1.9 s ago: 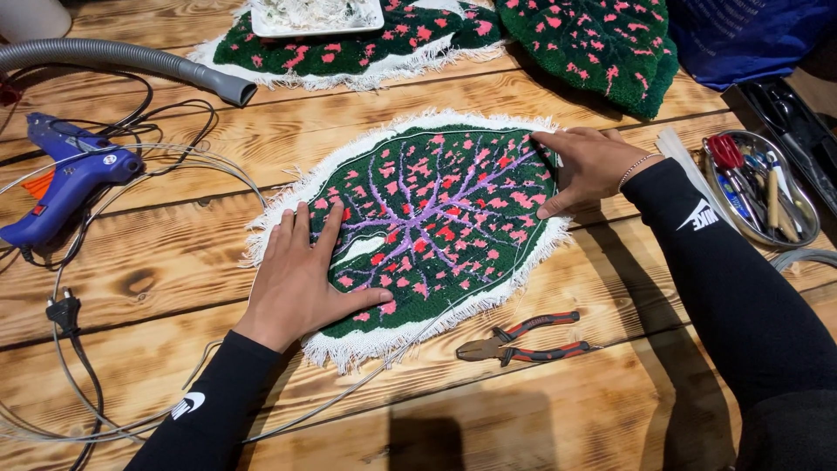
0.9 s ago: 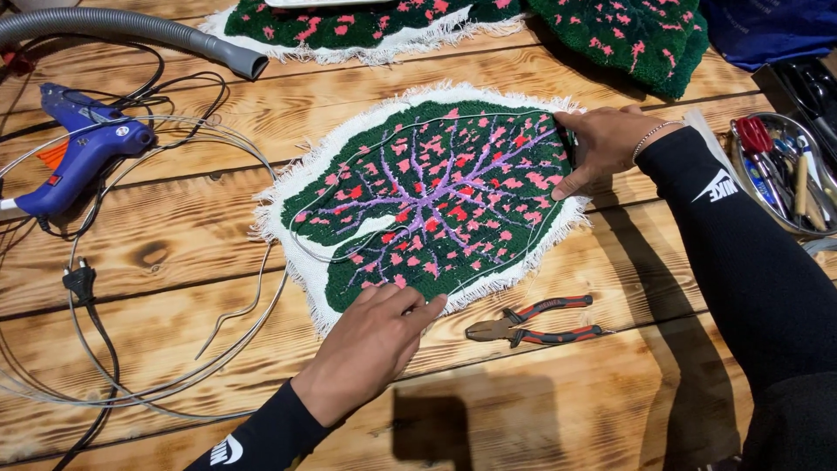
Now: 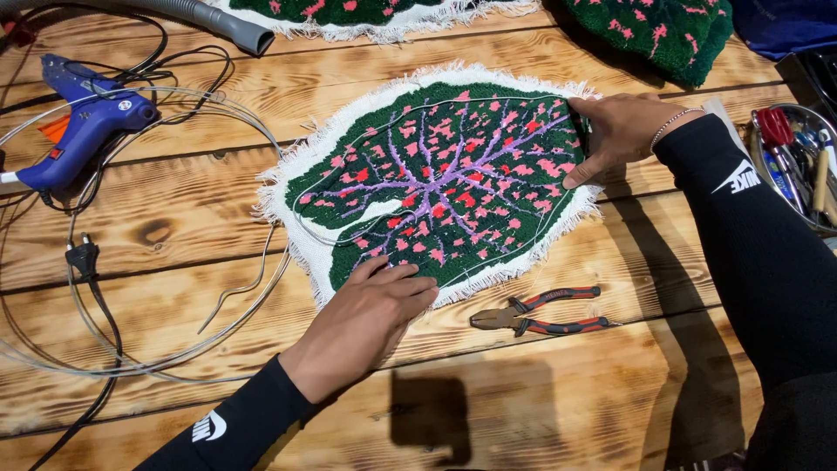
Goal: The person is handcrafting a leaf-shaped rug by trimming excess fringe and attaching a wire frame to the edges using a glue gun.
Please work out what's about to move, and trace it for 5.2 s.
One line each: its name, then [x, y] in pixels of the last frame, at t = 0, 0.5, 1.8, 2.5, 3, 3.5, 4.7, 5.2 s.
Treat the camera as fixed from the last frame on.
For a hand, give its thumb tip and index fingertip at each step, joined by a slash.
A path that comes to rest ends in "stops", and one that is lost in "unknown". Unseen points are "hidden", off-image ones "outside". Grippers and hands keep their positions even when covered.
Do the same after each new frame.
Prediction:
long coiled silver wire: [286, 246] [281, 246] [266, 233] [273, 237] [272, 237] [268, 236] [274, 240] [277, 238]
left hand: [405, 318]/[434, 292] [403, 319]/[435, 301] [384, 303]/[413, 301] [398, 308]/[419, 290] [400, 304]/[420, 287] [398, 298]/[420, 291] [389, 303]/[414, 296] [389, 305]/[419, 299]
right hand: [571, 193]/[574, 122] [568, 196]/[571, 118] [567, 193]/[568, 125] [566, 193]/[569, 117] [566, 193]/[568, 123] [566, 193]/[568, 116] [571, 192]/[570, 105] [575, 196]/[583, 108]

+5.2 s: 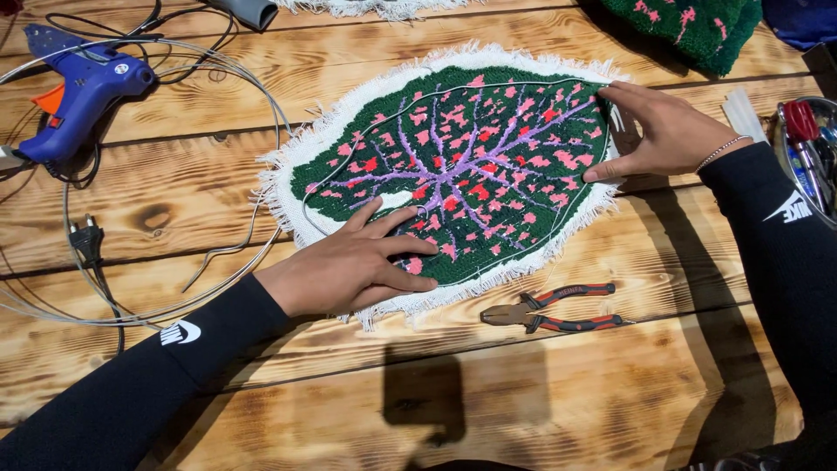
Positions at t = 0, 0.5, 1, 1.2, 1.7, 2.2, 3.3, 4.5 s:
long coiled silver wire: [284, 222] [279, 226] [279, 234] [279, 233] [280, 233] [280, 231] [284, 238] [282, 241]
left hand: [401, 296]/[432, 290] [402, 299]/[432, 288] [402, 297]/[417, 280] [407, 298]/[411, 285] [410, 293]/[409, 283] [427, 288]/[407, 283] [421, 292]/[406, 288] [406, 296]/[389, 299]
right hand: [596, 185]/[609, 90] [484, 276]/[470, 220] [453, 296]/[429, 225] [453, 293]/[429, 226] [452, 286]/[430, 226] [451, 287]/[429, 225] [453, 288]/[429, 227] [454, 292]/[425, 284]

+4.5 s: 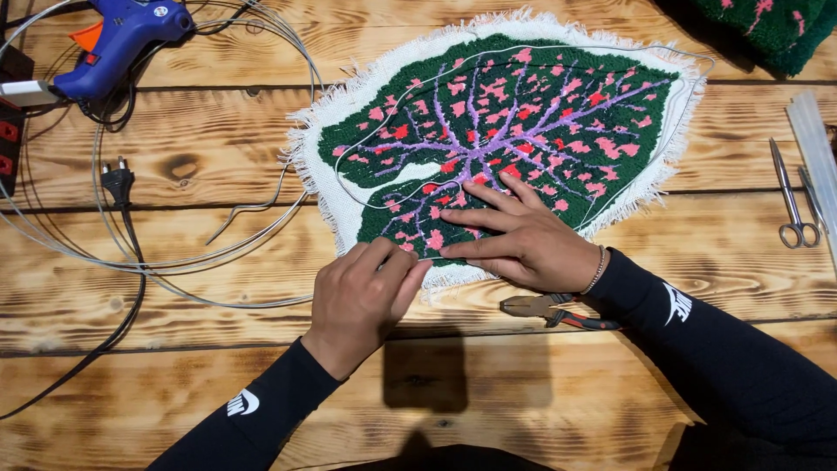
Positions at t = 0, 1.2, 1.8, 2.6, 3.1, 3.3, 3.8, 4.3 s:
long coiled silver wire: [306, 196] [307, 176] [314, 132] [306, 124] stops
pliers with red and black handles: [555, 310] [555, 310] [555, 310] [514, 294] [463, 268] [460, 264] [461, 254] [450, 254]
left hand: [424, 266]/[407, 267] [443, 240]/[470, 183] [504, 250]/[537, 204] [504, 248]/[550, 227] [500, 243]/[550, 227] [496, 239]/[551, 228] [490, 232]/[542, 226] [475, 227]/[535, 222]
right hand: [473, 269]/[444, 257] [471, 263]/[478, 204] [468, 255]/[535, 216] [515, 325]/[523, 275] [483, 305]/[505, 253] [474, 320]/[502, 253] [494, 285]/[499, 242] [496, 254]/[486, 230]

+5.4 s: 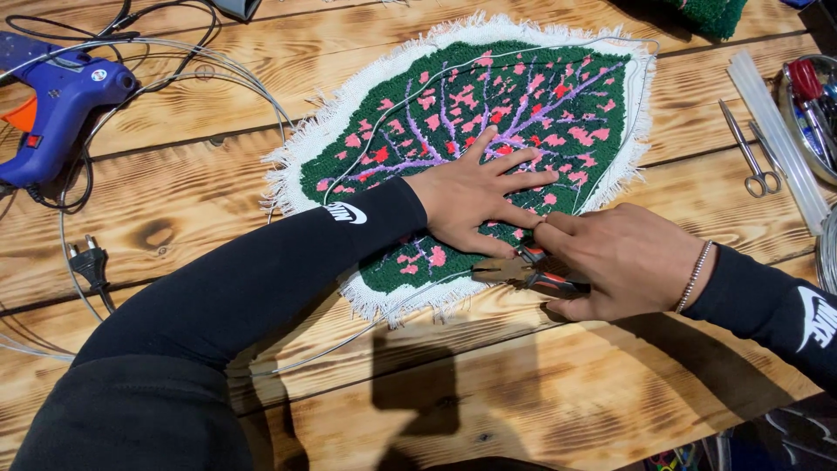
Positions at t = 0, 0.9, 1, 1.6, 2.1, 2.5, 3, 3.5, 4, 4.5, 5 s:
long coiled silver wire: [288, 174] [285, 173] [286, 170] [282, 187] [297, 245] [295, 250] [290, 244] [281, 213] [282, 178] [280, 169] [276, 181]
pliers with red and black handles: [526, 272] [519, 282] [516, 313] [563, 298] stops
left hand: [509, 257]/[537, 227] [521, 233]/[536, 225] [523, 234]/[545, 229] [514, 244]/[552, 222] [381, 326]/[415, 282] [377, 342]/[410, 292] [382, 314]/[419, 292] [391, 304]/[421, 293] [380, 289]/[419, 285] [406, 290]/[393, 277] [405, 286]/[378, 281]
right hand: [549, 312]/[555, 247] [546, 298]/[533, 257] [545, 318]/[521, 287] [467, 361]/[454, 282] [452, 363]/[445, 278] [450, 359]/[444, 277] [446, 363]/[435, 283] [443, 368]/[434, 285] [442, 367]/[432, 284] stops

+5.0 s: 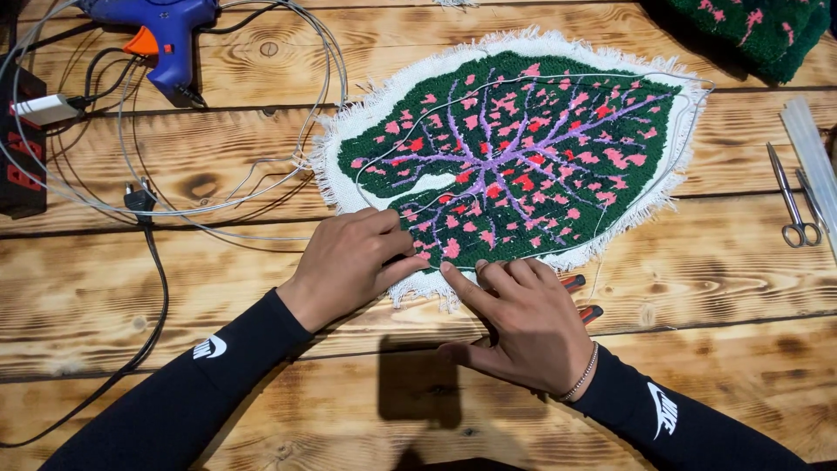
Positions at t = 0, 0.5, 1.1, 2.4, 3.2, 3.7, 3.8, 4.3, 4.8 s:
long coiled silver wire: [319, 150] [317, 165] [317, 181] [309, 176] [310, 157] [317, 159] [317, 151] [309, 150] [320, 152]
left hand: [424, 268]/[399, 259] [424, 266]/[399, 262] [413, 275]/[394, 274] [376, 282]/[383, 274] [353, 274]/[370, 273] [353, 265]/[364, 265] [358, 263]/[360, 263] [351, 259]/[343, 258] [369, 287]/[354, 288]
right hand: [449, 353]/[447, 264] [438, 360]/[445, 262] [439, 357]/[440, 264] [421, 354]/[413, 259] [418, 357]/[412, 262] [416, 352]/[411, 252] [414, 356]/[410, 257] [406, 357]/[402, 258] [409, 346]/[414, 247]

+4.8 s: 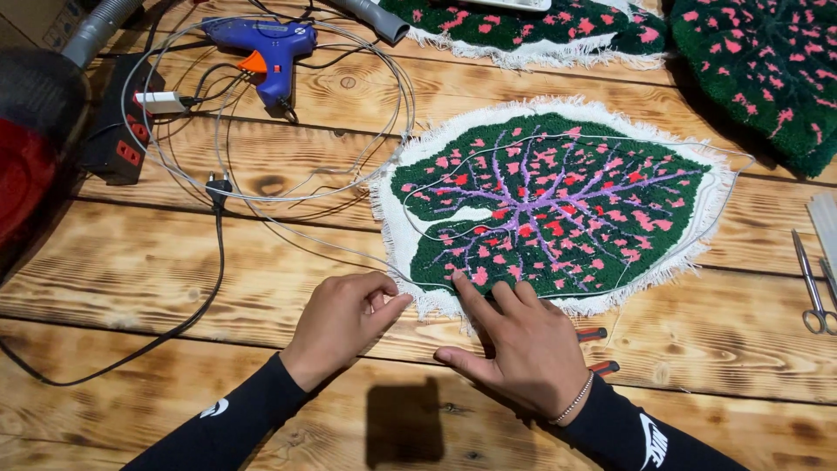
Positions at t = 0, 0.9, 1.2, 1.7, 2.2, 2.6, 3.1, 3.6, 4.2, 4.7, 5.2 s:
long coiled silver wire: [387, 170] [379, 163] [374, 164] [369, 141] [384, 153] [344, 180] [337, 182] [341, 182] [348, 178] [360, 183] [367, 181]
blue hot glue gun: [272, 47] [272, 47] [272, 47] [272, 47] [272, 47] [249, 42] [235, 35] [231, 9] [194, 37] stops
left hand: [406, 297]/[392, 296] [425, 276]/[402, 271] [422, 276]/[399, 271] [417, 277]/[395, 276] [412, 278]/[388, 276] [413, 283]/[388, 279] [409, 283]/[387, 281] [416, 289]/[395, 283] [416, 287]/[397, 280] [415, 284]/[390, 279] [414, 282]/[390, 277]
right hand: [439, 355]/[455, 266] [481, 299]/[485, 252] [420, 200]/[419, 172] [374, 93]/[391, 87] [384, 74]/[401, 46] [253, 79]/[276, 95] [231, 71]/[251, 83] outside [207, 67]/[215, 66] outside [268, 182]/[289, 169]

